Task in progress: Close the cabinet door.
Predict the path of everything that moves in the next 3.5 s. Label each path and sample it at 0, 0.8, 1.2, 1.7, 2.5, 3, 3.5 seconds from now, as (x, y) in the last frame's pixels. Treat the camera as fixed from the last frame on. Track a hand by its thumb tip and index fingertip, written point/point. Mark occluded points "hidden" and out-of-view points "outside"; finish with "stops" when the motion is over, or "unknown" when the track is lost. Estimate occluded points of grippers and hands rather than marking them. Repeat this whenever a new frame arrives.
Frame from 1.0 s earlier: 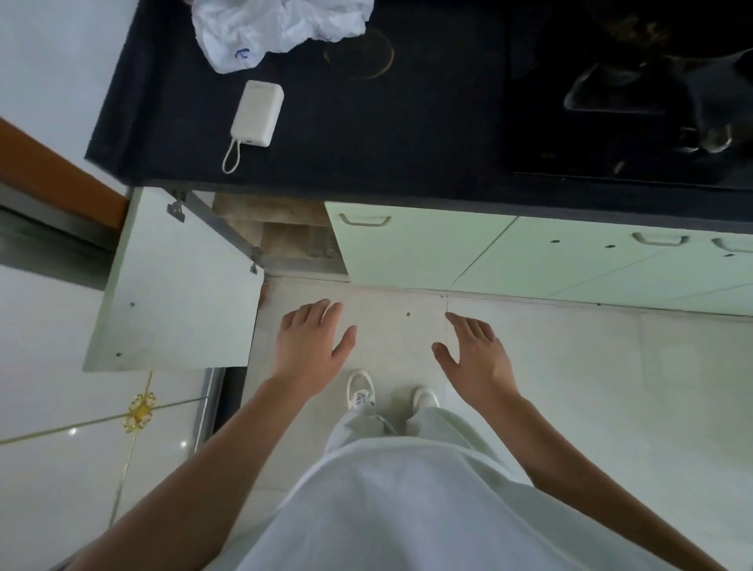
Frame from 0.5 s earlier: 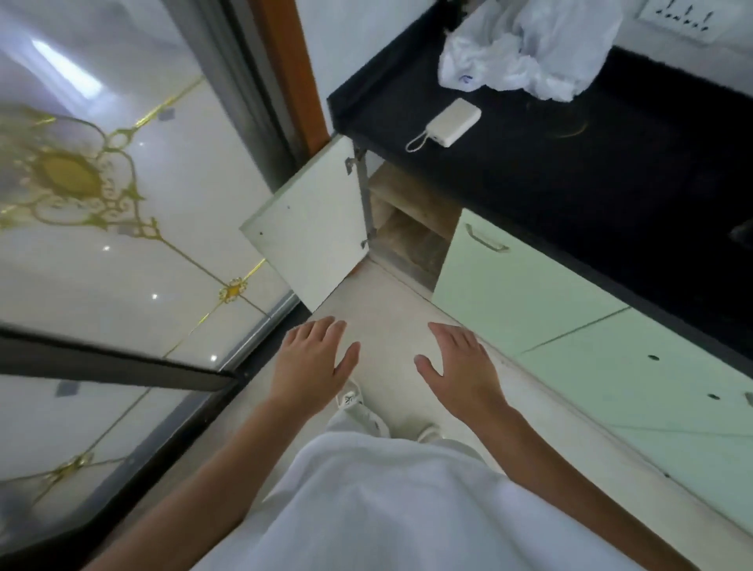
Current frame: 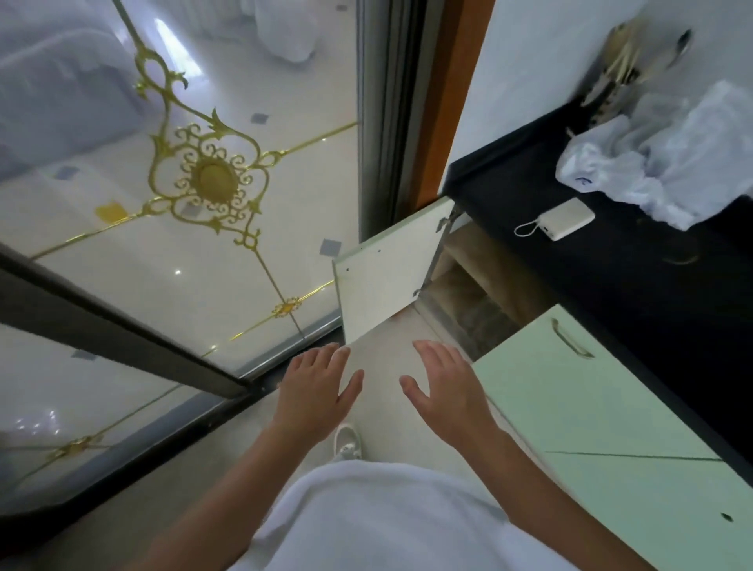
pale green cabinet door: (388, 271) (388, 271) (388, 271) (398, 262) (433, 284) (462, 285) (467, 286)
left hand: (358, 373)/(342, 358) (354, 260)/(348, 253) (352, 238)/(350, 231) (357, 244)/(360, 252) (419, 289)/(433, 285) (466, 297)/(474, 288) (483, 291)/(488, 285)
right hand: (402, 375)/(415, 346) (400, 278)/(413, 262) (376, 241)/(390, 232) (363, 258)/(381, 256) (434, 306)/(440, 299) (506, 307)/(511, 312) (521, 317)/(526, 312)

